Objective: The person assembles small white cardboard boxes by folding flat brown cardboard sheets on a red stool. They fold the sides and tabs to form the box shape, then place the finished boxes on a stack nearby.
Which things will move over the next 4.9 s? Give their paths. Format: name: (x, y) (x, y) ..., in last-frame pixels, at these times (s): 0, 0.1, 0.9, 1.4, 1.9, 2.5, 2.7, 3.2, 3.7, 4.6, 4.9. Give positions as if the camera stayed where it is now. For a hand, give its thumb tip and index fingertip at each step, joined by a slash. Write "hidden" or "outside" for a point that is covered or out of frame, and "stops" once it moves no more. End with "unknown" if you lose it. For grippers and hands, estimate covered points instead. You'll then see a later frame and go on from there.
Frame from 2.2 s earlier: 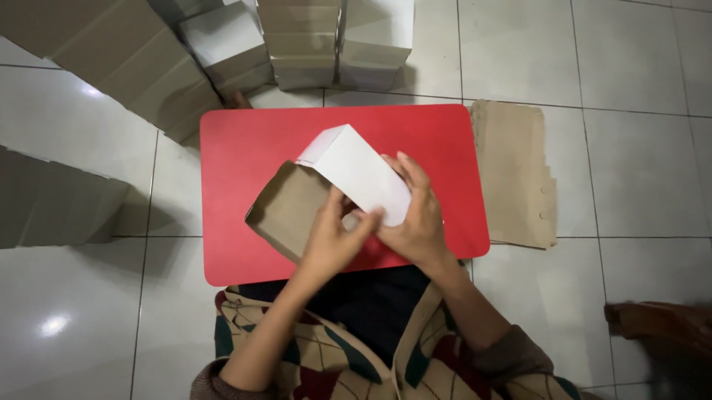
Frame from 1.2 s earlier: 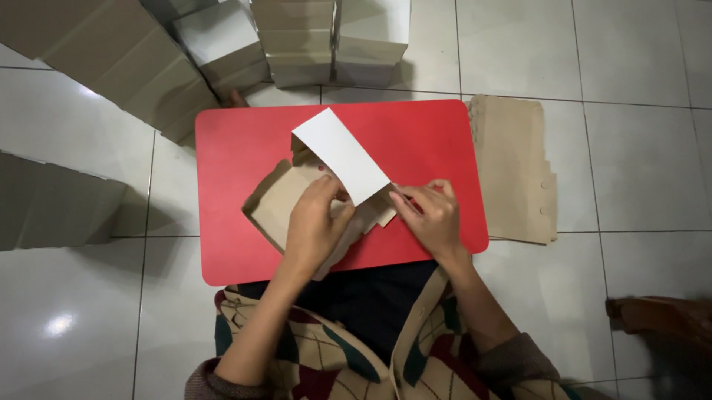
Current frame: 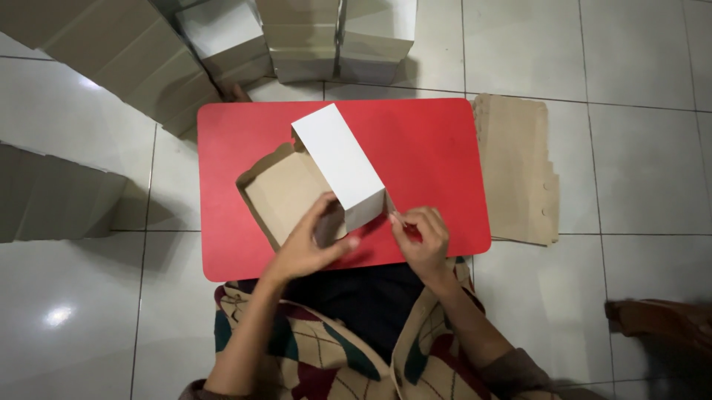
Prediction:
white cardboard box: (317, 180) (315, 179) (313, 180) (311, 184) (312, 175) (306, 175) (309, 175) (324, 176) (339, 175) stops
left hand: (349, 242)/(348, 197) (350, 218)/(341, 198) (350, 212)/(352, 204) (349, 218)/(353, 205) (344, 214)/(347, 206) (345, 209)/(344, 205) (349, 212)/(349, 208) (332, 220)/(345, 196) (334, 256)/(327, 250) (345, 231)/(340, 225) (329, 246)/(341, 224)
right hand: (390, 216)/(398, 222) (387, 217)/(396, 223) (358, 218)/(367, 224) (355, 215)/(364, 213) (352, 222)/(373, 217) (356, 217)/(362, 217) (354, 217)/(359, 218) (362, 209)/(374, 204) (370, 235)/(372, 232) (354, 253)/(360, 245) (362, 242)/(365, 239)

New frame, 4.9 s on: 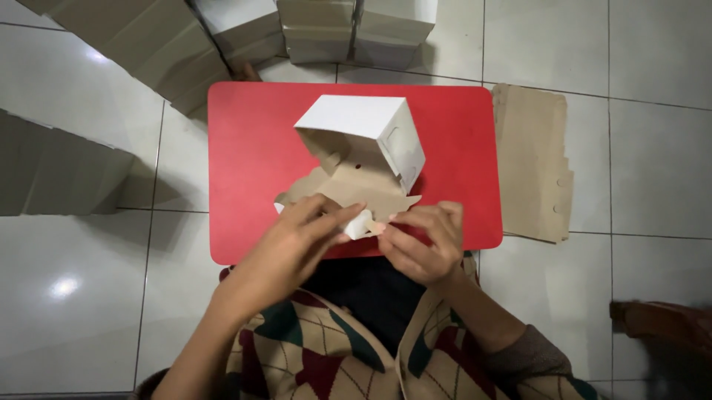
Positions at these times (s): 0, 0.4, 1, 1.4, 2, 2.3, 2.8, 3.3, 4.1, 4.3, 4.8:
white cardboard box: (356, 167) (352, 168) (350, 166) (353, 164) (366, 149) (360, 147) (361, 158) (363, 157) (360, 153) (354, 153) (449, 30)
left hand: (344, 236)/(357, 214) (351, 239)/(369, 212) (359, 239)/(373, 208) (356, 242)/(366, 196) (338, 196)/(321, 158) (309, 185)/(304, 139) (309, 180)/(319, 159) (353, 212)/(359, 159) (380, 197)/(354, 144) (371, 195)/(313, 132) (433, 65)/outside
right hand: (377, 234)/(380, 230) (378, 218)/(380, 224) (377, 217)/(382, 216) (376, 225)/(367, 207) (375, 184)/(371, 166) (408, 124)/(424, 93) (413, 149)/(406, 131) (412, 174)/(411, 163) (400, 145)/(392, 123) (406, 147)/(400, 130) (493, 56)/(492, 46)

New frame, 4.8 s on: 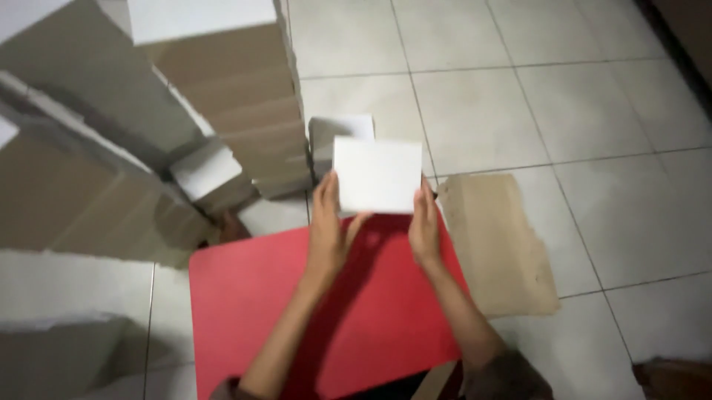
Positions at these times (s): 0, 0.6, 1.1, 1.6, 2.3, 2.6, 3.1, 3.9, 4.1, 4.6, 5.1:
white cardboard box: (378, 176) (343, 117) (345, 132) stops
brown and white cardboard box blank: (497, 244) (497, 244) (497, 244) (482, 233) (488, 236) (491, 234) (494, 234) (435, 228) (355, 282) (328, 289) (330, 287)
left hand: (369, 212)/(332, 171) (362, 155)/(327, 113) (401, 177)/(372, 129) (496, 288)/(496, 265) (487, 314)/(485, 278) (469, 313)/(484, 279) (474, 322)/(486, 282) (421, 297)/(433, 265) (332, 375)/(342, 347) (312, 391)/(304, 352) outside/(272, 354)
right hand: (419, 189)/(419, 175) (381, 126)/(380, 111) (429, 136)/(436, 124) (521, 278)/(548, 268) (543, 294)/(553, 288) (516, 314)/(515, 287) (527, 299)/(522, 296) (518, 306)/(503, 296) (414, 363)/(406, 360) (374, 350)/(373, 322) (407, 369)/(405, 296)

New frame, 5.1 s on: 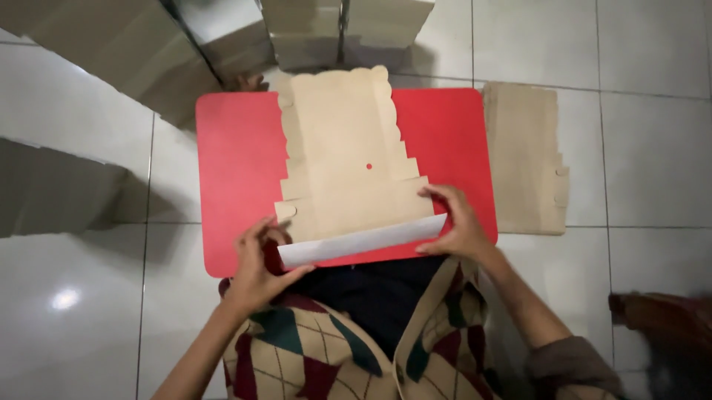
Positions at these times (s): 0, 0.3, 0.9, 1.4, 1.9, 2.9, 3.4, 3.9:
brown and white cardboard box blank: (347, 167) (347, 173) (361, 193) (361, 191) (362, 190) (360, 191) (367, 195) (386, 185)
left hand: (315, 273)/(279, 218) (313, 272)/(320, 240) (309, 206)/(273, 173) (364, 197)/(364, 166) (349, 183)/(344, 151) (354, 177)/(351, 143) (322, 144)/(326, 140) (316, 136)/(321, 130)
right hand: (413, 258)/(425, 189) (423, 248)/(414, 235) (435, 188)/(446, 166) (380, 196)/(378, 167) (388, 184)/(386, 157) (366, 175)/(362, 150) (407, 148)/(409, 131) (468, 134)/(475, 134)

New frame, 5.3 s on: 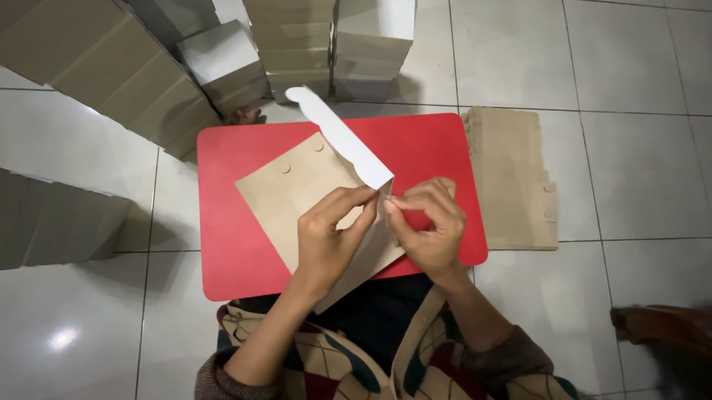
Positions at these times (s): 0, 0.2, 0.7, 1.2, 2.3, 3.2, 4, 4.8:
brown and white cardboard box blank: (323, 200) (323, 201) (325, 200) (356, 212) (358, 189) (361, 186) (355, 183) (313, 192)
left hand: (376, 200)/(380, 190) (379, 203)/(381, 188) (380, 232)/(391, 196) (298, 178)/(264, 146) (356, 231)/(344, 227) (344, 242)/(357, 234) (344, 243)/(352, 213) (337, 272)/(331, 236)
right hand: (385, 203)/(392, 206) (382, 200)/(388, 204) (381, 197)/(396, 199) (417, 130)/(431, 110) (361, 248)/(366, 248) (367, 235)/(379, 242) (368, 232)/(367, 206) (415, 197)/(441, 173)

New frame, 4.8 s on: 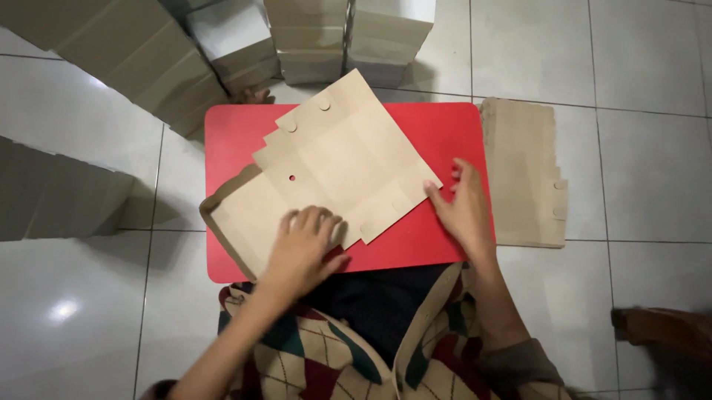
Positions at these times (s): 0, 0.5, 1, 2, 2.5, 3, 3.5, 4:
brown and white cardboard box blank: (323, 176) (321, 175) (305, 171) (301, 181) (297, 171) (307, 167) (299, 162) (296, 161)
left hand: (344, 258)/(339, 221) (323, 235)/(335, 222) (312, 233)/(329, 211) (340, 209)/(346, 195) (339, 179)/(351, 163) (345, 190)/(349, 180) (346, 196)/(347, 185) (333, 197)/(338, 184)
right hand: (427, 185)/(455, 162) (432, 161)/(426, 150) (400, 138)/(404, 127) (374, 175)/(368, 168) (374, 173)/(366, 162) (390, 194)/(393, 186) (355, 201)/(365, 197) (347, 201)/(357, 202)

